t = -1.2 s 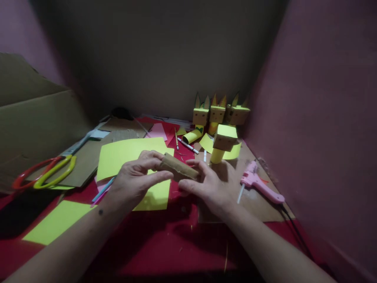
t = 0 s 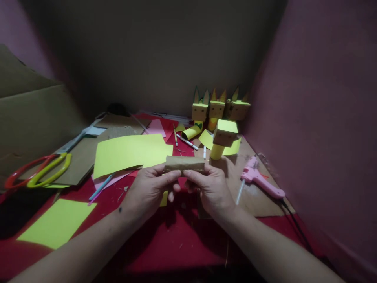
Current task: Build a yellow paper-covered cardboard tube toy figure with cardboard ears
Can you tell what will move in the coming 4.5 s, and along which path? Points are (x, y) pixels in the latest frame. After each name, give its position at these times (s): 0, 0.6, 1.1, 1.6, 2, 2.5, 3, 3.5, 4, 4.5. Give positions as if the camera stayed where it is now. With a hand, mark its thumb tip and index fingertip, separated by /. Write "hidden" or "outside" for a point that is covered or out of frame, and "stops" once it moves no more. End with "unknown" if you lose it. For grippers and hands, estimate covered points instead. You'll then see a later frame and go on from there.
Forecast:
brown cardboard tube: (184, 164) (179, 161) (177, 162) (180, 163) (179, 163) (179, 162) (176, 160) (178, 161) (180, 158) (179, 158)
left hand: (186, 174)/(188, 167) (183, 169)/(183, 164) (182, 171)/(182, 165) (185, 171)/(183, 164) (183, 169)/(185, 163) (183, 168)/(183, 163) (176, 159)/(180, 159) (183, 168)/(184, 159) (184, 169)/(181, 163) (183, 168)/(182, 159)
right hand: (183, 171)/(184, 169) (183, 167)/(181, 171) (185, 170)/(183, 168) (191, 164)/(191, 173) (186, 167)/(188, 170) (185, 169)/(185, 175) (190, 166)/(190, 162) (189, 164)/(195, 165) (184, 166)/(186, 169) (184, 165)/(184, 172)

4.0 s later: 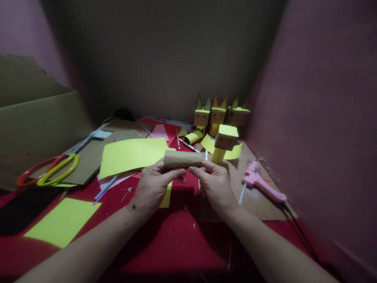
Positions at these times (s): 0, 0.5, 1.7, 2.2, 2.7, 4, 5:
brown cardboard tube: (183, 160) (183, 159) (189, 163) (188, 165) (188, 169) (190, 166) (186, 163)
narrow yellow paper strip: (166, 195) (166, 195) (166, 195) (166, 195) (166, 195) (158, 180) (178, 172)
left hand: (187, 171)/(184, 165) (186, 169)/(185, 160) (184, 171)/(190, 168) (183, 168)/(188, 170) (186, 177)/(189, 172) (151, 171)/(147, 164) (170, 163)/(175, 167)
right hand: (187, 167)/(189, 170) (187, 166)/(187, 173) (193, 164)/(190, 161) (191, 167)/(188, 165) (197, 162)/(193, 160) (191, 168)/(187, 161) (192, 164)/(189, 160)

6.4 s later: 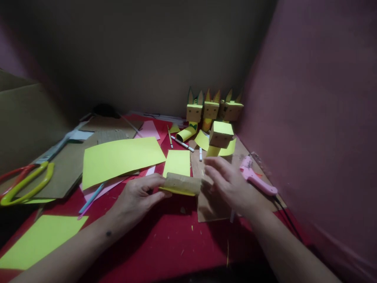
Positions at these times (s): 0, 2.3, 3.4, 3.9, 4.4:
pink hot glue gun: (253, 176) hidden hidden (210, 207) (208, 208)
left hand: (171, 191)/(175, 188) (170, 197)/(170, 199) (171, 196)/(170, 199) (171, 196)/(169, 199) (171, 195)/(166, 200)

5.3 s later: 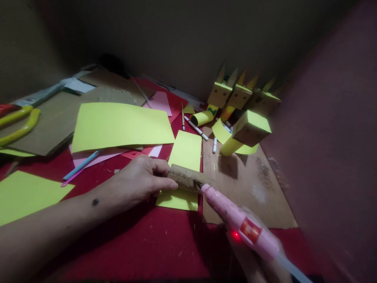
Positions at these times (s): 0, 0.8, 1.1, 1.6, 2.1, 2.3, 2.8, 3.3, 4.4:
brown cardboard tube: (187, 178) (188, 179) (186, 179) (187, 179) (187, 177) (187, 170) (185, 161) (188, 163) (196, 161)
narrow yellow paper strip: (184, 163) (184, 163) (184, 163) (184, 163) (184, 163) (184, 163) (184, 163) (188, 155) (189, 167)
pink hot glue gun: (240, 222) (247, 228) (252, 228) (256, 229) (270, 192) (273, 185) (276, 194) stops
left hand: (178, 186)/(179, 186) (178, 186)/(176, 189) (177, 186)/(171, 189) (177, 185)/(171, 189) (178, 184)/(173, 185) (178, 177)/(168, 182) (177, 170)/(173, 171) (175, 165)/(177, 168) (181, 169)/(188, 170)
right hand: (225, 205)/(208, 190) (226, 213)/(210, 196) (232, 208)/(218, 196) (246, 235)/(231, 202) unknown

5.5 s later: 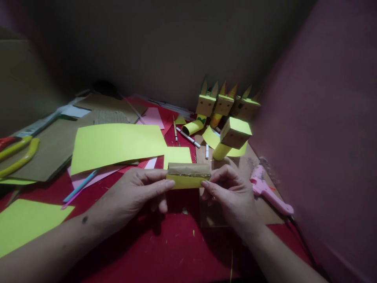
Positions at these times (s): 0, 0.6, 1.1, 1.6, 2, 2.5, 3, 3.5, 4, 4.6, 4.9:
brown cardboard tube: (188, 171) (188, 170) (188, 171) (189, 171) (187, 171) (182, 168) (183, 165) (175, 168) (181, 161) (187, 163) (184, 162)
narrow yellow paper strip: (184, 178) (183, 178) (184, 178) (184, 179) (182, 179) (182, 178) (179, 178) (182, 154) (181, 173) stops
left hand: (178, 181)/(182, 182) (175, 180)/(178, 183) (176, 180)/(178, 182) (176, 179)/(178, 179) (177, 181)/(181, 174) (174, 176)/(177, 175) (174, 178)/(178, 172) (179, 177)/(177, 170) (176, 174)/(177, 167) (178, 176)/(179, 174) (173, 172)/(169, 179)
right hand: (201, 180)/(212, 185) (202, 178)/(213, 182) (203, 178)/(210, 165) (202, 178)/(210, 163) (202, 180)/(209, 163) (196, 184)/(202, 173) (186, 177)/(183, 176) (177, 180)/(174, 183) (186, 173)/(184, 178) (186, 175)/(183, 166) (189, 171)/(188, 179)

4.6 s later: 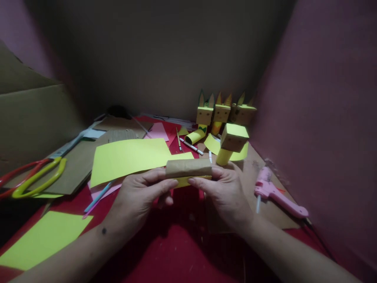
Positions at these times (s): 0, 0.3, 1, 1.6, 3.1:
brown cardboard tube: (188, 168) (185, 167) (185, 163) stops
left hand: (181, 181)/(182, 179) (176, 177)/(174, 184) (170, 176)/(170, 175) (170, 174)/(168, 176) (173, 173)/(170, 186)
right hand: (187, 178)/(184, 171) (190, 175)/(190, 182) (197, 172)/(197, 178) (192, 172)/(192, 179) (196, 174)/(194, 180)

